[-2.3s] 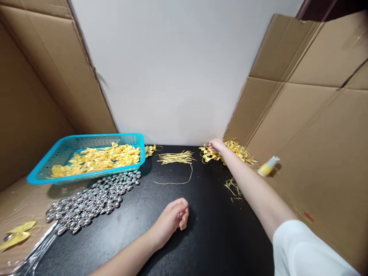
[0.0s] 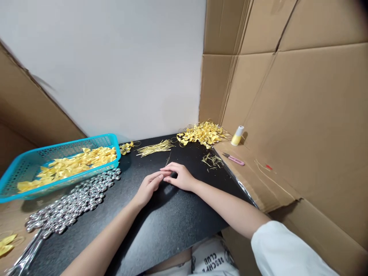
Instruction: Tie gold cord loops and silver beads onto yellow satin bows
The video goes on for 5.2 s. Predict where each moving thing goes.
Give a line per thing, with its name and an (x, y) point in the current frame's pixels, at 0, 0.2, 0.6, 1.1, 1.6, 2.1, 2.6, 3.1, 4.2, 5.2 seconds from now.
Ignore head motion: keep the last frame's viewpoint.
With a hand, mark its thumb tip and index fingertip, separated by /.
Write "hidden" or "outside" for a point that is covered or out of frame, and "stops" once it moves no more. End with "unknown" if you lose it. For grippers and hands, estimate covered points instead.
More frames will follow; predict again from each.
thin gold cord: (165, 168) (165, 169) (162, 173) stops
left hand: (165, 175)/(169, 176) (166, 178)/(170, 176) (167, 182)/(173, 180) (169, 184)/(170, 188) (161, 171)/(158, 171) (169, 178)/(163, 177) (167, 177)/(163, 176) (168, 177)/(164, 174) (169, 178)/(167, 180) (165, 174)/(164, 173)
right hand: (164, 179)/(160, 172) (165, 176)/(164, 174) (172, 168)/(169, 166) (169, 177)/(169, 180) (169, 176)/(170, 180) (168, 175)/(167, 177) (167, 177)/(168, 179) (169, 174)/(171, 178) (169, 176)/(170, 180) (168, 174)/(171, 177)

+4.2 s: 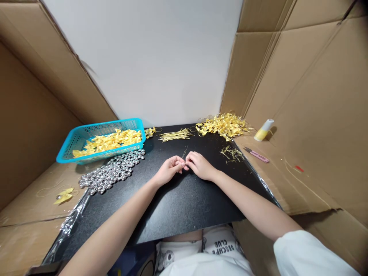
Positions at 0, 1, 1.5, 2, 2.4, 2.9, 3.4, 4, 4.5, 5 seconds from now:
left hand: (187, 163)/(185, 165) (183, 159)/(182, 158) (184, 159)/(183, 162) (186, 163)/(182, 172) (182, 160)/(183, 157) (178, 156)/(179, 158) (187, 164)/(187, 164) (187, 165)/(188, 169) (186, 164)/(185, 170) (184, 160)/(186, 164)

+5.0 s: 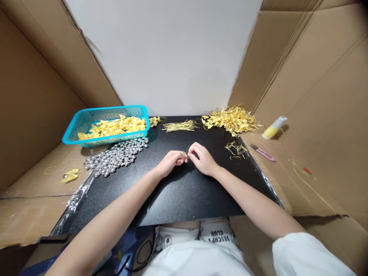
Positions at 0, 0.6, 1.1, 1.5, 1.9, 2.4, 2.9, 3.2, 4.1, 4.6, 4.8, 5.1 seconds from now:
left hand: (187, 151)/(188, 156) (188, 153)/(190, 154) (187, 151)/(189, 151) (187, 151)/(186, 158) (189, 153)/(189, 157) (188, 152)/(189, 153) (190, 154)/(189, 156) (190, 153)/(189, 154) (183, 150)/(179, 158) (190, 155)/(189, 154) (187, 147)/(190, 156) (188, 150)/(190, 152)
right hand: (189, 154)/(191, 157) (187, 154)/(187, 156) (188, 155)/(185, 157) (188, 153)/(188, 157) (189, 151)/(190, 152) (189, 148)/(190, 149) (190, 148)/(191, 150) (191, 147)/(193, 148) (198, 150)/(196, 150) (195, 151)/(192, 150) (194, 151)/(193, 152) (193, 154)/(191, 156)

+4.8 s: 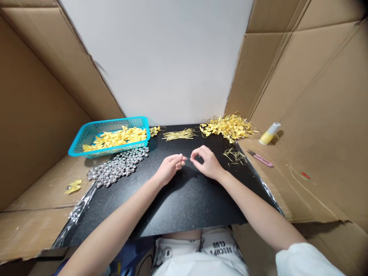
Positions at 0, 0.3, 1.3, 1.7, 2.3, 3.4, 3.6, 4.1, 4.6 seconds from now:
thin gold cord: (187, 159) (187, 159) (188, 164) (187, 166) (186, 165) (186, 168) stops
left hand: (185, 156)/(188, 164) (187, 159)/(189, 161) (189, 165)/(189, 166) (188, 165)/(186, 169) (186, 165)/(185, 167) (185, 162)/(189, 163) (186, 163)/(190, 165) (188, 166)/(185, 172) (188, 167)/(186, 171)
right hand: (193, 159)/(191, 160) (192, 162)/(190, 165) (188, 165)/(189, 164) (189, 165)/(191, 166) (190, 161)/(187, 167) (188, 163)/(185, 168) (188, 165)/(184, 169) (185, 169)/(186, 170) (187, 166)/(189, 167)

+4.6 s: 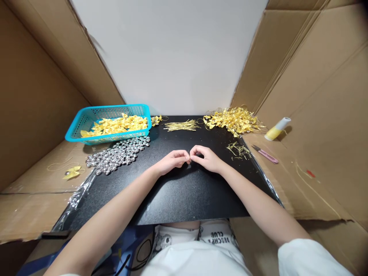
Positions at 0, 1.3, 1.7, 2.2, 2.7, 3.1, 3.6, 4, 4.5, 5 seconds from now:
thin gold cord: (190, 161) (191, 153) stops
right hand: (190, 158)/(192, 159) (191, 152)/(193, 152) (191, 156)/(193, 150) (191, 156)/(193, 150) (190, 157)/(191, 154) (192, 151)/(192, 153) (186, 160)/(187, 150) (189, 154)/(191, 151) (191, 153)/(193, 148) (191, 157)/(191, 147)

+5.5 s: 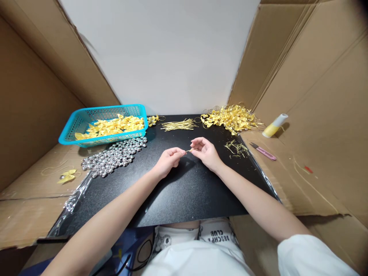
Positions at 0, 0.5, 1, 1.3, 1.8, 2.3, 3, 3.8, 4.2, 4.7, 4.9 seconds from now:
thin gold cord: (188, 151) (187, 151) (190, 158) (189, 156) (185, 160) (185, 161) (180, 163) (180, 164) stops
left hand: (187, 152)/(183, 156) (185, 151)/(182, 155) (189, 158)/(190, 151) (189, 155)/(186, 159) stops
right hand: (189, 152)/(193, 143) (191, 152)/(194, 141) (189, 155)/(190, 146) (190, 156)/(190, 146) (191, 156)/(190, 147) (191, 156)/(190, 148) (189, 156)/(188, 156) (188, 158)/(184, 157) (189, 155)/(187, 157) (188, 159)/(184, 153) (187, 159)/(183, 158)

